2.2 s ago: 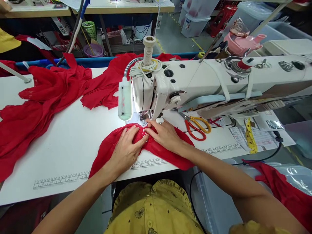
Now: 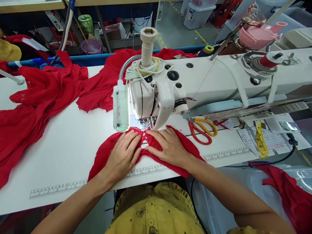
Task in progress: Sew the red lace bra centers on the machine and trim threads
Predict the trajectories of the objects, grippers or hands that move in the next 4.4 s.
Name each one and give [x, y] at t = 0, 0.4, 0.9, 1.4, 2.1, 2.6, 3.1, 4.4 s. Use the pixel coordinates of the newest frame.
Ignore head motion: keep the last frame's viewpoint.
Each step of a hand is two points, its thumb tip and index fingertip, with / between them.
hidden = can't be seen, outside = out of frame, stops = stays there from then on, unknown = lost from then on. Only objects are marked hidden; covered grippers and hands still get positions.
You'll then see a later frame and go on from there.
left hand: [139, 148]/[144, 134] [141, 149]/[145, 138] [140, 148]/[141, 137] [141, 154]/[140, 136] [141, 155]/[140, 132] [141, 155]/[139, 132] [142, 153]/[139, 130] [137, 151]/[143, 143]
right hand: [146, 147]/[146, 132] [146, 147]/[146, 132] [146, 148]/[145, 132] [150, 159]/[146, 136] [151, 159]/[147, 136] [151, 159]/[147, 135] [151, 155]/[146, 134] [154, 144]/[145, 134]

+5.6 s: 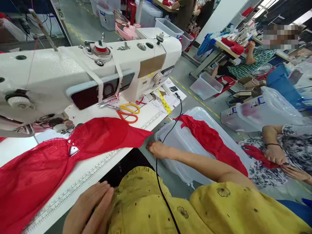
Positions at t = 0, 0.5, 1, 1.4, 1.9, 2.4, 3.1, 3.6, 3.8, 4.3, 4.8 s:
yellow measuring tape: [164, 103] [165, 107] [161, 156] [120, 181] [80, 161] [102, 147] [89, 152] stops
left hand: [103, 203]/[111, 193] [126, 190]/[135, 182] [135, 188]/[138, 191] [93, 207]/[98, 218] [55, 184]/[58, 177] [63, 181]/[64, 171] [64, 180]/[66, 168] [67, 178]/[67, 163] [68, 178]/[68, 163] stops
right hand: [149, 154]/[149, 152] [143, 132]/[143, 128] [171, 138]/[173, 146] [116, 186]/[129, 188] [68, 165]/[82, 165] [66, 154]/[64, 153] [81, 154]/[78, 154] [82, 153]/[79, 155] [83, 152]/[80, 154] [85, 149]/[80, 150] [87, 148]/[83, 149]

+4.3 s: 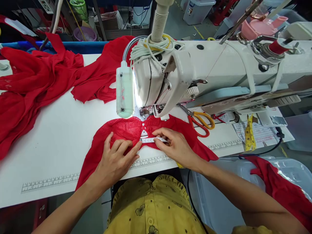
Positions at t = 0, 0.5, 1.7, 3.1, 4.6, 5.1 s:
yellow measuring tape: [153, 140] [153, 140] [147, 141] [149, 141] [253, 136] [253, 136]
left hand: [135, 153]/[141, 142] [136, 153]/[141, 142] [135, 152]/[141, 141] [136, 152]/[141, 141] [140, 145]/[138, 128] [147, 155]/[153, 150]
right hand: [157, 138]/[153, 137] [157, 138]/[154, 137] [156, 140]/[151, 137] [157, 137]/[152, 136] [149, 146]/[148, 133] [155, 128]/[154, 127]

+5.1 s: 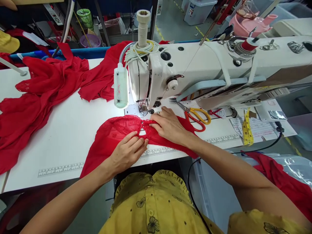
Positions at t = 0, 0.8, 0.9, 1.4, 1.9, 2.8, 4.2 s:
left hand: [145, 147]/[150, 141] [142, 145]/[148, 143] [142, 145]/[149, 143] [141, 145]/[149, 141] [139, 142]/[147, 139] [136, 138]/[137, 136] [135, 139]/[135, 124]
right hand: [152, 122]/[151, 122] [149, 135]/[151, 136] [149, 133]/[150, 133] [151, 139]/[146, 136] [152, 140]/[148, 136] [152, 138]/[148, 135] [152, 137]/[152, 135]

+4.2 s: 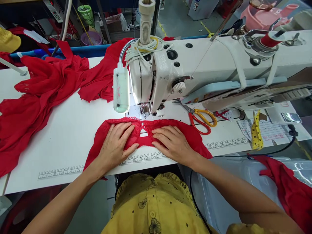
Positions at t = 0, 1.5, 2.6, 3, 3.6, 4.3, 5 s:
red lace bra: [143, 131] [137, 140] [133, 143] [132, 145] [134, 148] [125, 161] [99, 126]
left hand: [136, 142]/[136, 126] [100, 153]/[111, 145] [133, 152]/[135, 155] [133, 156]/[134, 159] [136, 155]/[138, 162] [122, 153]/[123, 157] [131, 136]/[132, 143]
right hand: [154, 141]/[154, 138] [163, 172]/[163, 163] [152, 143]/[151, 145] [149, 150]/[147, 151] [152, 155]/[150, 157] [133, 156]/[133, 152] [134, 122]/[129, 124]

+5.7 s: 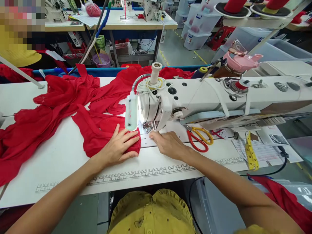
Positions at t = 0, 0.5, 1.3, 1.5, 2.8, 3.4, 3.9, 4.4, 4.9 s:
red lace bra: [105, 131] [106, 131] [108, 127] [108, 126] [107, 127] stops
left hand: [136, 154]/[140, 138] [139, 151]/[139, 139] [141, 138]/[141, 134] [142, 139]/[142, 134] [140, 137]/[142, 133] [140, 134]/[142, 131] [138, 133]/[140, 129] [138, 134]/[141, 130] [138, 137]/[141, 132]
right hand: [155, 137]/[150, 137] [149, 130]/[140, 126] [157, 140]/[144, 137] [158, 141]/[145, 137] [158, 142]/[145, 135] [157, 142]/[144, 134] [158, 136]/[151, 134] [162, 129]/[156, 129] [158, 131]/[155, 135]

